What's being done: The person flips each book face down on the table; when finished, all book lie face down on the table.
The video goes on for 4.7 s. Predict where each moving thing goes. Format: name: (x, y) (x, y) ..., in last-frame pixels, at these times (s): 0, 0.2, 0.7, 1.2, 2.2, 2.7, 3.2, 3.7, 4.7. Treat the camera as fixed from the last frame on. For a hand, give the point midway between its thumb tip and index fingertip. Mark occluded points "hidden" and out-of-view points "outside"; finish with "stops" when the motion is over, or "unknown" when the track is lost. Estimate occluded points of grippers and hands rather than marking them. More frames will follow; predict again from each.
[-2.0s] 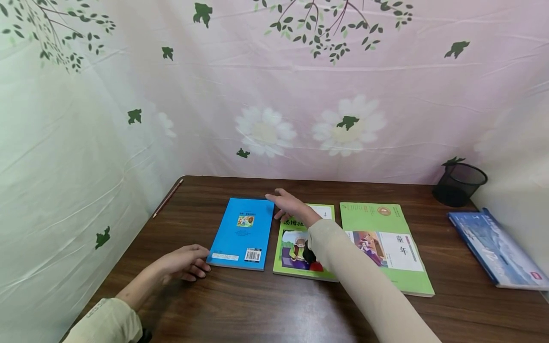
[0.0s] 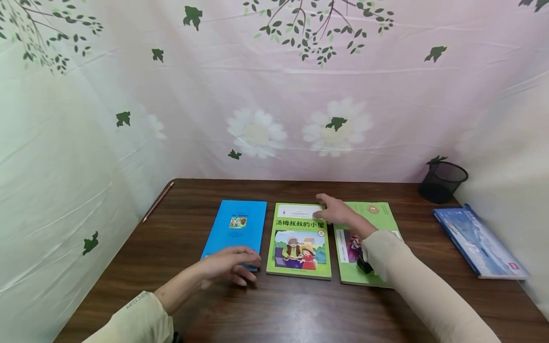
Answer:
left hand: (260, 259) (262, 261) (267, 266) (267, 264) (265, 258) (261, 258) (265, 256) (272, 255) (280, 258)

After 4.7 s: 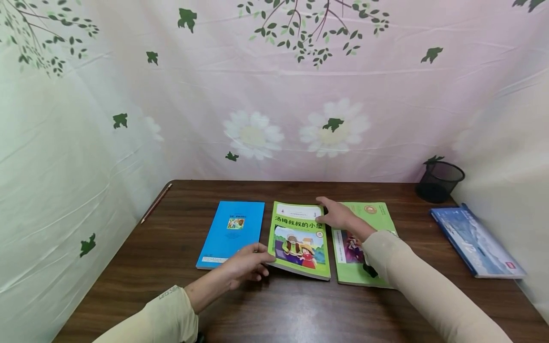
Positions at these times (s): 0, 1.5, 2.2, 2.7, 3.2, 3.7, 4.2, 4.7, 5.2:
left hand: (277, 259) (273, 254) (275, 254) (276, 254) (280, 254) (281, 253) (282, 253) (285, 254) (288, 252)

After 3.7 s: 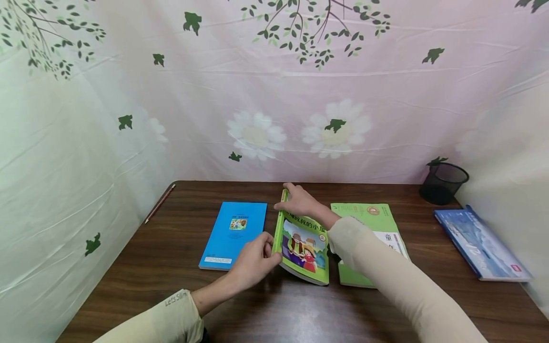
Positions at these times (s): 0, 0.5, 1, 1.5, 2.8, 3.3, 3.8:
left hand: (283, 253) (284, 253) (287, 254) (290, 252) (295, 250) (289, 247) (290, 245)
right hand: (283, 195) (283, 195) (283, 194) (284, 190) (287, 188) (289, 190) (292, 189)

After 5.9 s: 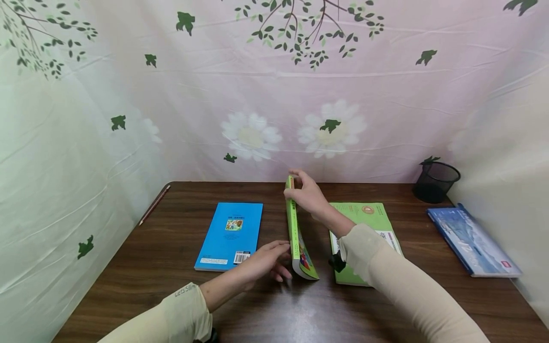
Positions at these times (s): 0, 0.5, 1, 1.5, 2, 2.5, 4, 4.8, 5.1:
lime green book with cartoon of man and girl on the cover: (298, 231) (296, 228) (294, 223) (293, 220) (294, 218) (294, 217) (299, 218) stops
left hand: (293, 246) (291, 244) (289, 246) (287, 245) (288, 246) (290, 247) (285, 252) stops
right hand: (291, 182) (293, 179) (297, 175) (298, 173) (301, 170) (302, 167) (318, 170) (323, 173) (323, 174)

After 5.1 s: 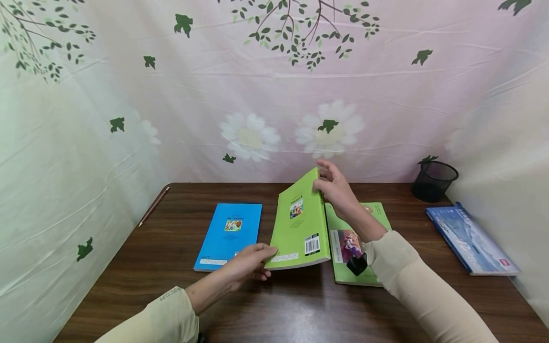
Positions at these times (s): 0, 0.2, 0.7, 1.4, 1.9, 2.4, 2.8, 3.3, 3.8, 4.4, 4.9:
lime green book with cartoon of man and girl on the cover: (298, 221) (297, 222) (297, 223) (297, 227) (295, 227) (295, 227) (295, 228) (293, 231) (291, 234) (293, 237) (292, 238)
left hand: (281, 254) (280, 254) (278, 254) (275, 253) (273, 252) (273, 251) (272, 250) (271, 251) (270, 253) (270, 256) (271, 257)
right hand: (321, 174) (321, 176) (322, 177) (324, 184) (324, 185) (325, 185) (325, 186) (321, 192) (317, 194) (316, 199) (317, 201)

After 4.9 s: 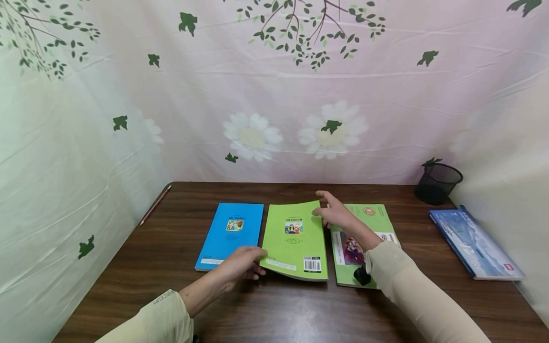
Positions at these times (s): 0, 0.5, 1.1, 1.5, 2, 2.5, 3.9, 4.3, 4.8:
left hand: (273, 258) (273, 260) (272, 260) (269, 262) (267, 265) (268, 266) (281, 283) stops

